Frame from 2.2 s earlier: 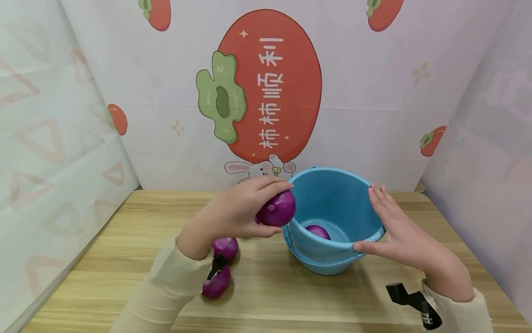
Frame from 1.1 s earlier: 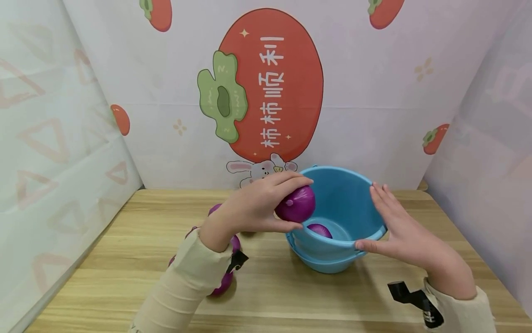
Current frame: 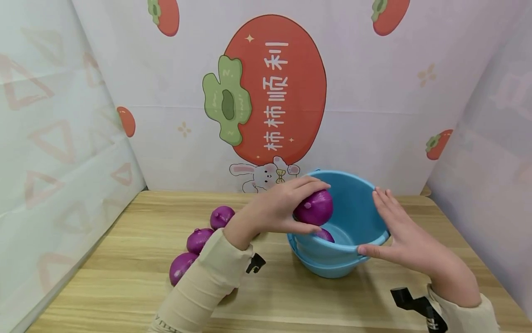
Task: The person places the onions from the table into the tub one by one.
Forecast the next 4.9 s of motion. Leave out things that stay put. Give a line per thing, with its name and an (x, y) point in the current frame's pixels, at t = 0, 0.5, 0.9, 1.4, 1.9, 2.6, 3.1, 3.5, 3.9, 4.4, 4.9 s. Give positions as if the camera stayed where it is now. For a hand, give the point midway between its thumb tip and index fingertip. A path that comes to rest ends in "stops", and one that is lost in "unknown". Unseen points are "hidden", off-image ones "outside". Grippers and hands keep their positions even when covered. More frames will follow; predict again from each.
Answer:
purple onion: (314, 207) (316, 209) (328, 225) stops
left hand: (325, 213) (328, 215) (326, 215) (325, 217) (322, 215) (312, 213) (303, 212) (297, 211) (288, 213) (276, 218) unknown

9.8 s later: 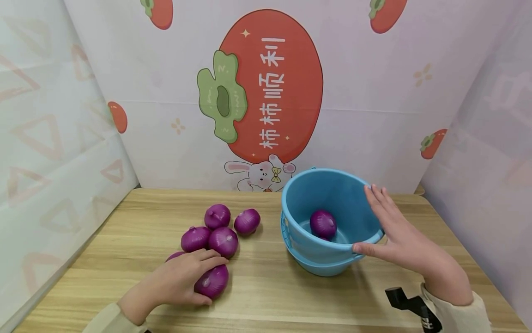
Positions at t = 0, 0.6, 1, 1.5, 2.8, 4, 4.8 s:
purple onion: (212, 279) (212, 278) (211, 276) (208, 274) (210, 262) (211, 257) (212, 247)
left hand: (220, 285) (219, 282) (218, 280) (216, 278) (217, 265) (219, 259) (219, 250)

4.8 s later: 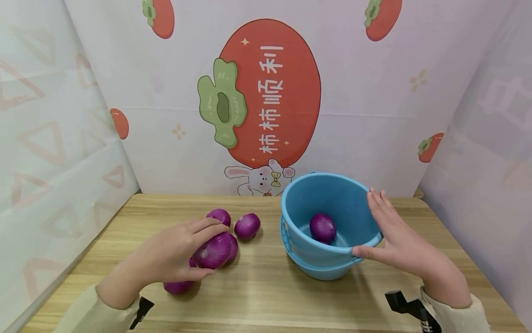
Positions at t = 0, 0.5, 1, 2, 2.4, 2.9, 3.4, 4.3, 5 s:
purple onion: (212, 251) (215, 244) (221, 239) (241, 228) (249, 223) (261, 219) (272, 216) (297, 210) (311, 211)
left hand: (219, 254) (222, 247) (230, 242) (248, 232) (256, 228) (269, 225) (280, 222) (305, 218) (319, 218)

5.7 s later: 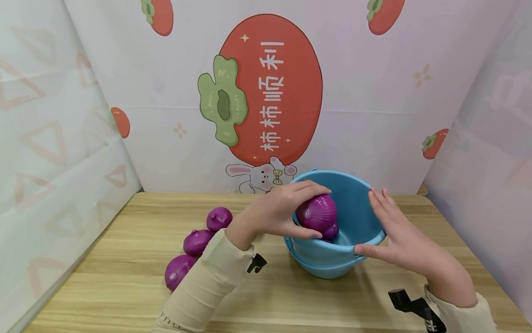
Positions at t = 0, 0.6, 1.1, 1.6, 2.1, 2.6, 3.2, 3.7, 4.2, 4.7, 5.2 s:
purple onion: (318, 213) (310, 232) stops
left hand: (326, 218) (324, 217) (322, 215) (318, 213) (311, 211) (302, 209) (287, 215) (277, 218) (265, 222) (253, 226) unknown

